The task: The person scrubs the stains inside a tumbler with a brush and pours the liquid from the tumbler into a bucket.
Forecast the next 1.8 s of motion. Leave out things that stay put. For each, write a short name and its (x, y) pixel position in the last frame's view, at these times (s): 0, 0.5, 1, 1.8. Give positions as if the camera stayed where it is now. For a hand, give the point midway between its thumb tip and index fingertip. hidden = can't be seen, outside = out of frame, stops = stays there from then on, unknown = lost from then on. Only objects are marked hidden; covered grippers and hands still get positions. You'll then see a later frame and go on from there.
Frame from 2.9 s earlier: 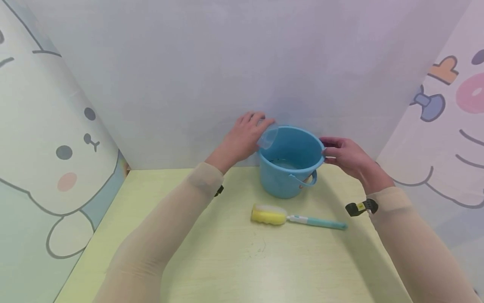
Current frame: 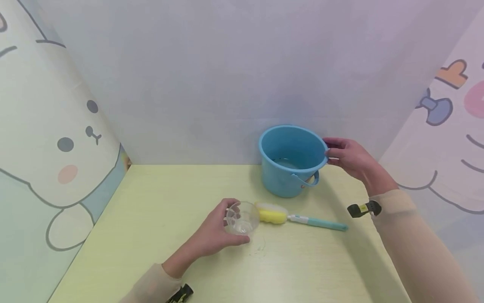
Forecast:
clear tumbler: (241, 219) (252, 231) (254, 234) (253, 236)
left hand: (244, 223) (254, 235) (255, 238) (255, 240)

